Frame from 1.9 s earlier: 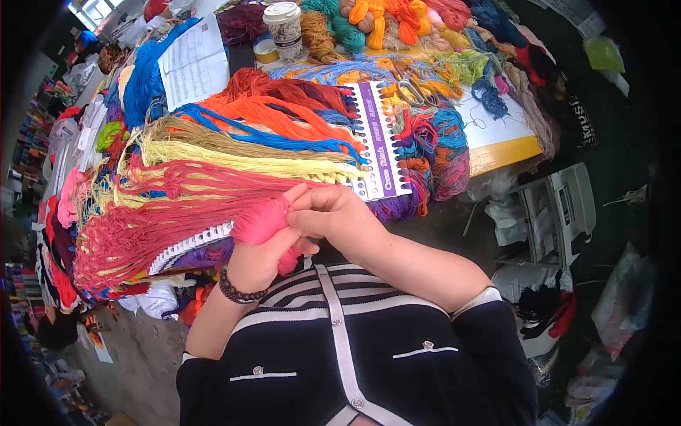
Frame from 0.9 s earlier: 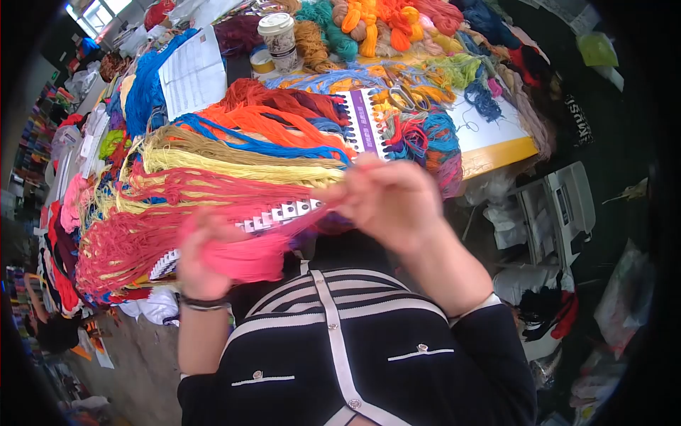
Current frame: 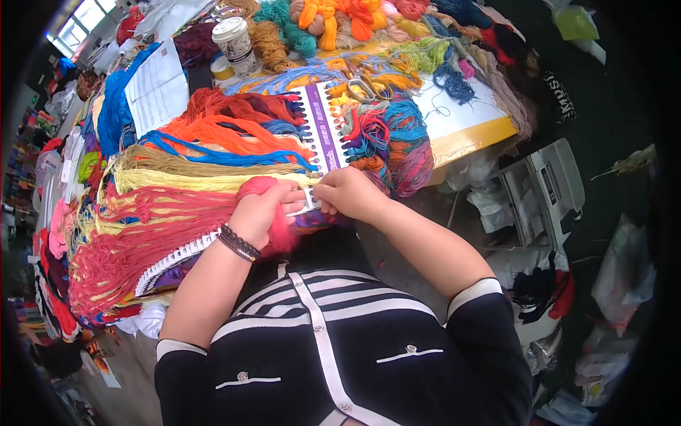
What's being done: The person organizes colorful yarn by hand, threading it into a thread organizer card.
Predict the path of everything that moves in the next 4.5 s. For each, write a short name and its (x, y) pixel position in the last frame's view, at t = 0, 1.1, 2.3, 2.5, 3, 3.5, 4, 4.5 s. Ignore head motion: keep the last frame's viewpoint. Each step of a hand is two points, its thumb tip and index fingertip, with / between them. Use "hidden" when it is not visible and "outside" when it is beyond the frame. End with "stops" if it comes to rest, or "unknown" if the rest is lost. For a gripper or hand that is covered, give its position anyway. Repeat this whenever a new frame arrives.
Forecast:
pink yarn skein: (266, 202) (264, 198) (205, 242) (207, 247) (195, 249) (203, 249) (198, 248) (173, 270)
left hand: (288, 185)/(297, 187) (296, 181)/(295, 172) (240, 248)/(244, 209) (243, 250)/(242, 211) (225, 251)/(233, 217) (239, 251)/(237, 212) (223, 238)/(234, 216) (100, 257)/(101, 244)
right hand: (319, 189)/(321, 201) (325, 184)/(322, 182) (234, 241)/(234, 249) (234, 246)/(233, 251) (224, 240)/(221, 250) (225, 245)/(226, 253) (227, 239)/(227, 245) (430, 143)/(425, 143)

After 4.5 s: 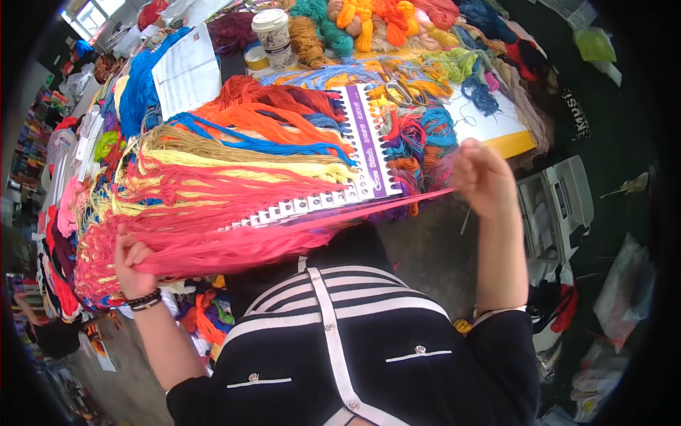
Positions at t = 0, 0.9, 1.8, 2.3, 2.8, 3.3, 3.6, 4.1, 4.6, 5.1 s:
pink yarn skein: (213, 253) (300, 195) (298, 193) (250, 225) (256, 261) (301, 262) (306, 181) (226, 289) (286, 177) outside
left hand: (117, 237)/(120, 223) (356, 179)/(359, 177) (366, 175)/(360, 159) (249, 160)/(254, 145) (273, 308)/(296, 309) (214, 269)/(210, 262) (177, 259)/(171, 239) (143, 267)/(130, 247) (195, 273)/(189, 241) (157, 251)/(160, 243)
right hand: (473, 149)/(468, 150) (372, 183)/(371, 194) (383, 179)/(376, 177) (372, 183)/(371, 181) (291, 266)/(264, 223) (182, 360)/(205, 370) (132, 230)/(82, 199) (173, 379)/(167, 366) (274, 102)/(269, 101) outside

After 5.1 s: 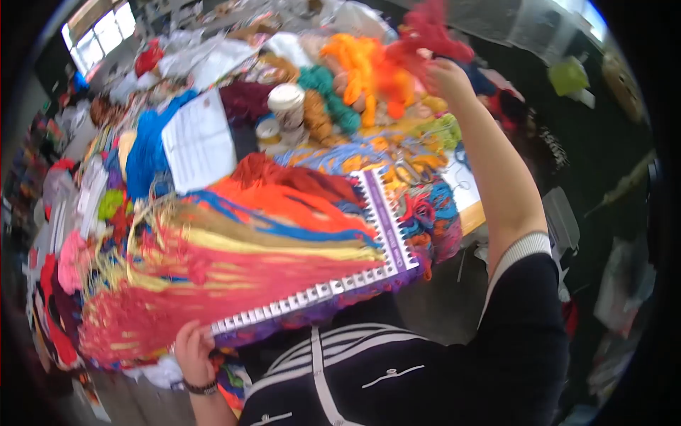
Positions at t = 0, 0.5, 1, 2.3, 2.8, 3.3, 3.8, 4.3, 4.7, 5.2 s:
pink yarn skein: (426, 40) (426, 68) stops
lime green yarn skein: (438, 132) (438, 132) (438, 132) (438, 132) (438, 132) (441, 131) (455, 126) (438, 186) (433, 195) (423, 184)
left hand: (194, 331)/(194, 322) (181, 293)/(182, 283) (153, 307)/(136, 292) (158, 310)/(141, 296) (157, 308)/(144, 296) (159, 305)/(144, 297) (159, 307)/(145, 299) (153, 308)/(140, 299) (159, 306)/(144, 299) (225, 271)/(218, 249)
right hand: (425, 65)/(425, 63) (424, 205)/(421, 199) (415, 216)/(416, 206) unknown

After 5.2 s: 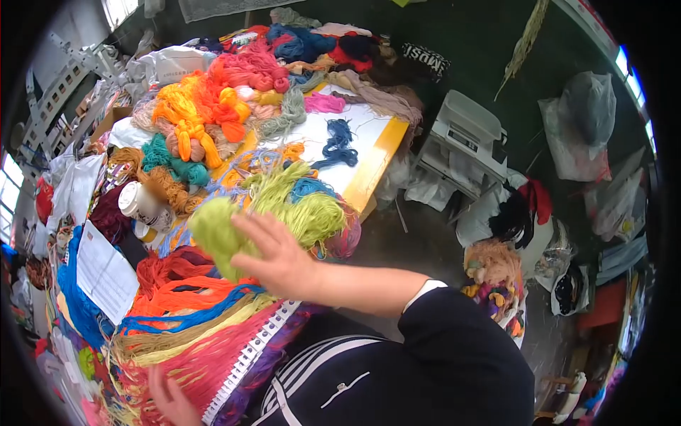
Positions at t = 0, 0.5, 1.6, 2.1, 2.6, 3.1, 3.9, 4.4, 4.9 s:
lime green yarn skein: (261, 213) (238, 314) (188, 357) (192, 359) (191, 360) (192, 362) stops
small dark blue yarn skein: (337, 145) (337, 145) (329, 185) (325, 191) (324, 195) (323, 195) (327, 200) (260, 243) (240, 261)
left hand: (169, 382)/(154, 367) (195, 379)/(168, 338) (133, 413)/(119, 384) (144, 414)/(127, 384) (145, 416)/(127, 383) (146, 416)/(129, 383) (148, 412)/(137, 381) (149, 408)/(142, 380) (152, 414)/(138, 383)
right hand: (257, 267)/(241, 258) (280, 267)/(270, 249) (340, 195)/(323, 187) (334, 210)/(318, 201) (330, 215)/(315, 208) (325, 221)/(313, 209) (334, 211)/(317, 211) (273, 248)/(266, 238) (259, 263)/(254, 253)

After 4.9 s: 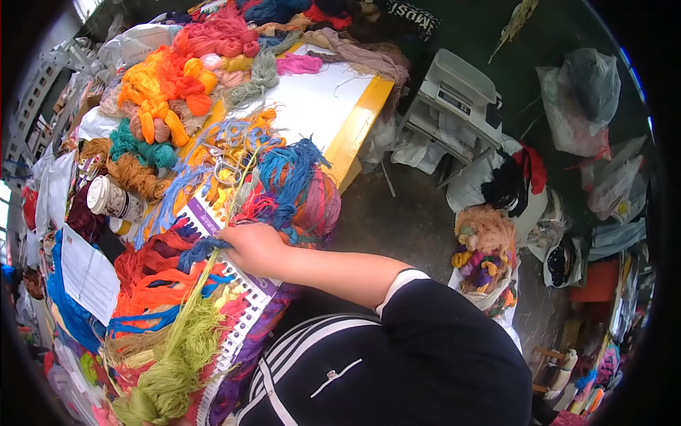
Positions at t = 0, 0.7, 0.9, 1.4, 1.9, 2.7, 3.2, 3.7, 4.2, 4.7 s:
lime green yarn skein: (178, 364) (177, 390) (186, 391) (200, 400) (197, 425) outside outside outside outside outside
small dark blue yarn skein: (208, 250) (221, 245) (222, 245) (256, 228) (280, 225) (304, 89) (313, 141) stops
left hand: (144, 424)/(127, 393) outside outside outside outside outside unknown
right hand: (227, 251)/(221, 240) (236, 250)/(227, 243) (238, 250)/(228, 245) (251, 243)/(236, 235) (275, 236)/(257, 232) (248, 88)/(257, 67) (220, 394)/(186, 389) (197, 375)/(197, 373) (197, 398)/(183, 395) outside

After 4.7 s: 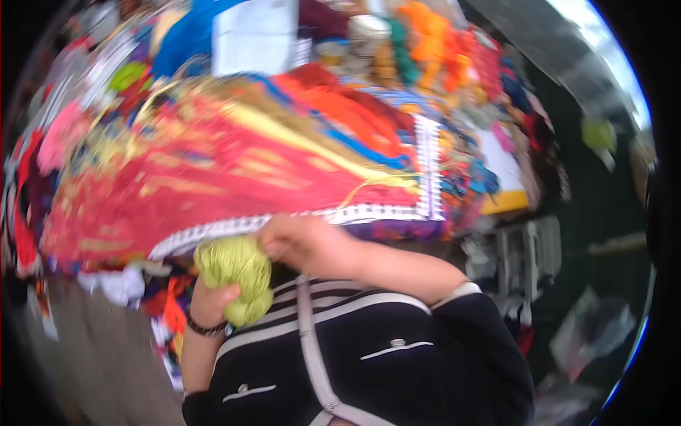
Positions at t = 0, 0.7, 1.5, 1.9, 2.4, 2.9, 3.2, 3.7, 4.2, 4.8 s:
lime green yarn skein: (234, 275) (251, 284) (181, 253) (179, 267) (188, 318) (180, 337) (171, 320) (169, 298) (201, 311) (245, 299)
left hand: (235, 289)/(240, 248) (217, 288)/(246, 272) (152, 243)/(168, 215) (202, 297)/(155, 266) (201, 332)/(175, 313) (187, 342)/(169, 335) (168, 328)/(155, 317) (131, 314)/(146, 274) (202, 310)/(147, 258) (165, 300)/(135, 237)
right hand: (271, 249)/(269, 246) (310, 240)/(310, 234) (270, 228)/(264, 182) (219, 280)/(189, 231) (212, 313)/(171, 294) (196, 338)/(177, 336) (191, 315)/(174, 305) (180, 252)/(171, 247) (186, 324)/(179, 301) (226, 309)/(221, 317)

